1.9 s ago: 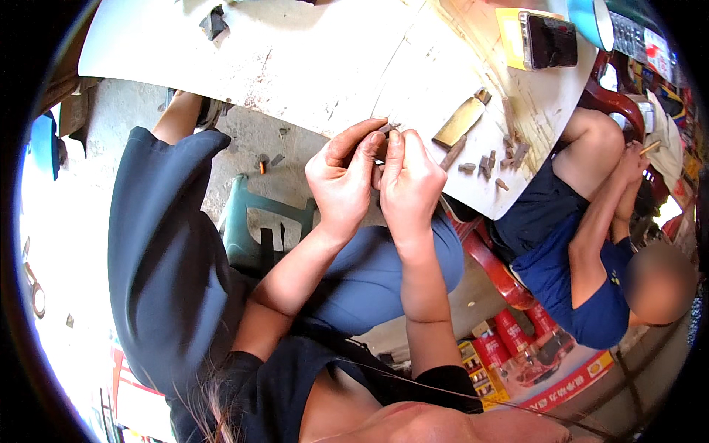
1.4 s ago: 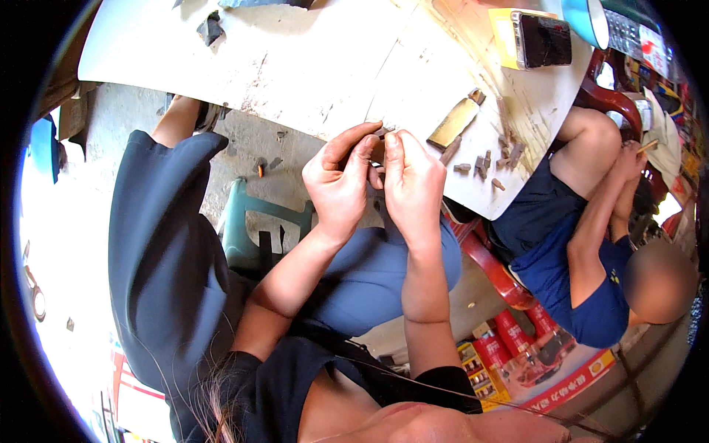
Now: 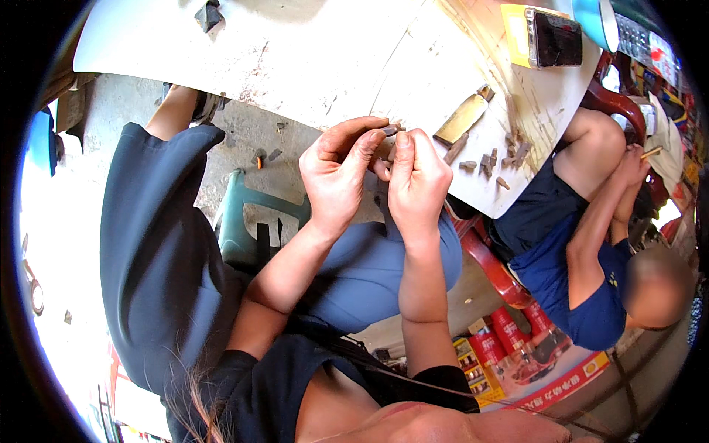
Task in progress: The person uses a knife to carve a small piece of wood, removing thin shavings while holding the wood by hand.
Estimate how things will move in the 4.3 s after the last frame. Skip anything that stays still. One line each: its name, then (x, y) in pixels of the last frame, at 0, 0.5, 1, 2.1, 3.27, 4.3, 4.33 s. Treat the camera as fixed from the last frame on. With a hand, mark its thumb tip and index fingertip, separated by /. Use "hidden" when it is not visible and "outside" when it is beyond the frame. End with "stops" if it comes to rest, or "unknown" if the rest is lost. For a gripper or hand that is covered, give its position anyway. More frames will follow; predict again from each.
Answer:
silver utility knife: (390, 159) (395, 152) (383, 165) (383, 164) (392, 159) (431, 159) (431, 159)
left hand: (374, 135)/(379, 120) (381, 137)/(384, 118) (376, 135)/(381, 121) (373, 136)/(380, 121) (376, 133)/(383, 118) (390, 140)/(391, 117) (390, 141)/(392, 118)
right hand: (401, 133)/(399, 150) (403, 136)/(403, 150) (393, 137)/(397, 151) (395, 138)/(395, 153) (397, 137)/(394, 149) (408, 136)/(415, 130) (408, 136)/(416, 130)

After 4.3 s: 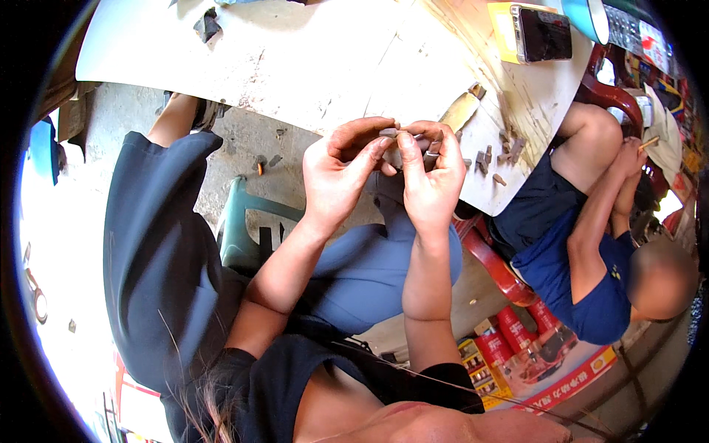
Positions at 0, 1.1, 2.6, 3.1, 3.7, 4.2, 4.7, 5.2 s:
small dark wood piece: (389, 132) (389, 128) (389, 131) (384, 131) (359, 134) stops
silver utility knife: (425, 157) (386, 165) (413, 144) (413, 134) (392, 160) stops
left hand: (385, 141)/(386, 119) (377, 136)/(381, 121) (382, 143)/(378, 124) (373, 147)/(370, 130) (356, 146)/(347, 138) stops
right hand: (402, 135)/(410, 130) (395, 136)/(399, 150) (406, 139)/(404, 147) (406, 134)/(406, 132) (378, 148)/(389, 146) stops

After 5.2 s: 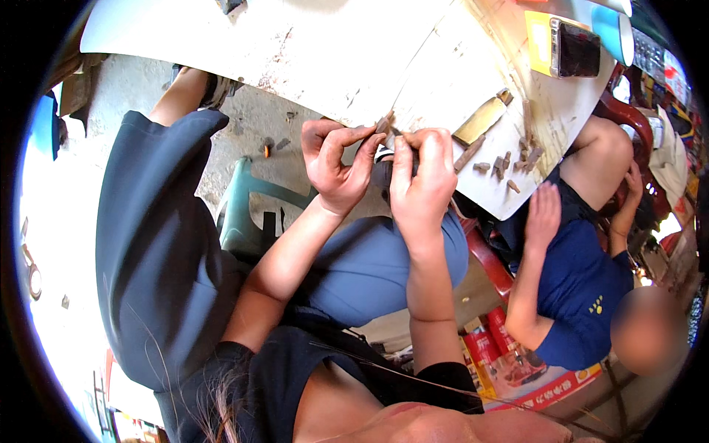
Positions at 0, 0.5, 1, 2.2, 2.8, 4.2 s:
small dark wood piece: (384, 125) (384, 125) (384, 124) (391, 284) outside (426, 394)
silver utility knife: (413, 157) (408, 152) (412, 157) (432, 261) (411, 414) (436, 398)
left hand: (379, 134)/(370, 130) (377, 137)/(369, 130) (378, 134)/(370, 128) (380, 286)/(384, 269) outside (444, 401)/(442, 396)
right hand: (398, 142)/(407, 141) (397, 142)/(406, 141) (398, 142)/(407, 141) (428, 267)/(436, 233) (413, 420)/(408, 407) (423, 405)/(417, 392)

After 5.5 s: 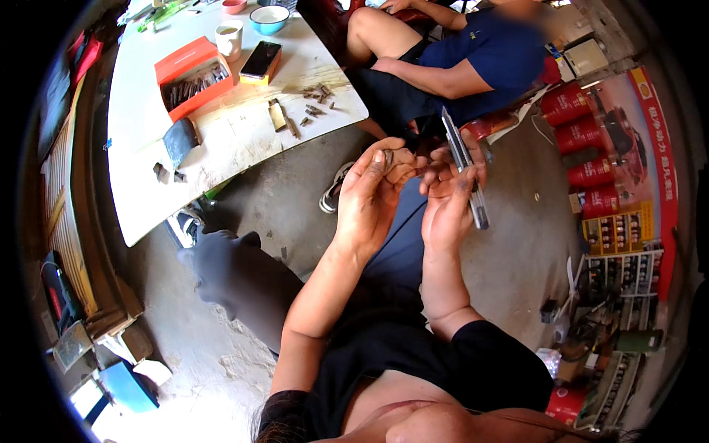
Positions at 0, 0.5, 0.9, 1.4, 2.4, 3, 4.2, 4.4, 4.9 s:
small dark wood piece: (388, 162) (395, 165) (361, 187) (350, 195) (344, 193) (350, 201) (354, 201) stops
silver utility knife: (464, 166) (430, 189) (411, 206) (428, 213) (436, 227) (429, 251) stops
left hand: (381, 156)/(399, 140) (379, 160)/(391, 153) (340, 148)/(364, 179) (309, 159)/(354, 190) (308, 148)/(349, 186) (310, 153)/(355, 195) (326, 150)/(357, 195) (326, 149)/(357, 195) (333, 149)/(356, 184)
right hand: (478, 170)/(469, 137) (396, 178)/(422, 162) (394, 210)/(399, 181) (405, 218)/(408, 190) (414, 212)/(396, 162) (384, 228)/(406, 218) (382, 228)/(400, 220) (383, 226)/(400, 219) (385, 222)/(402, 216)

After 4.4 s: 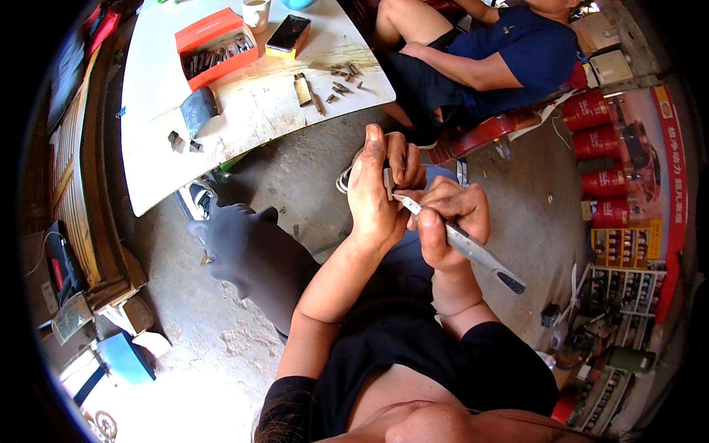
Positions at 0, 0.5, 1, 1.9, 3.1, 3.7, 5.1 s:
small dark wood piece: (389, 183) (390, 181) (397, 171) (389, 168) (400, 191) (399, 187) (413, 188)
silver utility knife: (463, 243) (464, 242) (477, 177) (443, 168) (451, 172) (442, 182) (440, 165)
left hand: (364, 127)/(392, 177) (370, 127)/(391, 166) (375, 122)/(398, 167) (365, 124)/(388, 164) (368, 146)/(410, 156) (369, 143)/(400, 182) (393, 138)/(418, 175)
right hand: (418, 212)/(436, 207) (419, 208)/(436, 204) (461, 166)/(456, 157) (444, 158)/(433, 148) (437, 168)/(447, 153) (431, 178)/(437, 163) (457, 158)/(432, 153)

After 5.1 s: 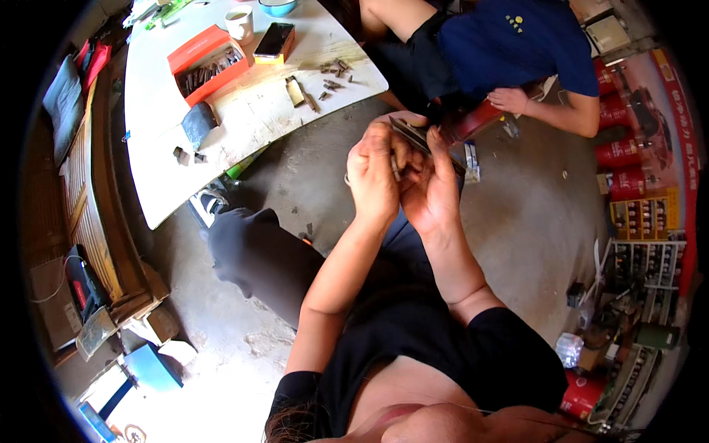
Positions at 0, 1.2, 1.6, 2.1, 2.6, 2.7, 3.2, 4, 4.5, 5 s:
small dark wood piece: (394, 167) (362, 172) (368, 175) (365, 174) (368, 171) (367, 171) (368, 169) (368, 164) (364, 155) (375, 160)
silver utility knife: (424, 143) (457, 213) (442, 240) (438, 235) (442, 231) (443, 228) (445, 225) (441, 218) (443, 209) (422, 201)
left hand: (367, 122)/(399, 155) (322, 125)/(367, 172) (336, 123)/(371, 172) (344, 123)/(365, 163) (332, 121)/(370, 166) (332, 120)/(369, 166) (333, 122)/(369, 164) (340, 120)/(367, 161) (331, 113)/(363, 148) (346, 123)/(368, 149)
right hand: (440, 134)/(415, 133) (418, 202)/(429, 177) (397, 212)/(411, 197) (389, 208)/(406, 195) (395, 203)/(415, 195) (396, 203)/(416, 193) (398, 199)/(416, 189) (394, 189)/(407, 185) (403, 170)/(404, 152) (385, 173)/(394, 157)

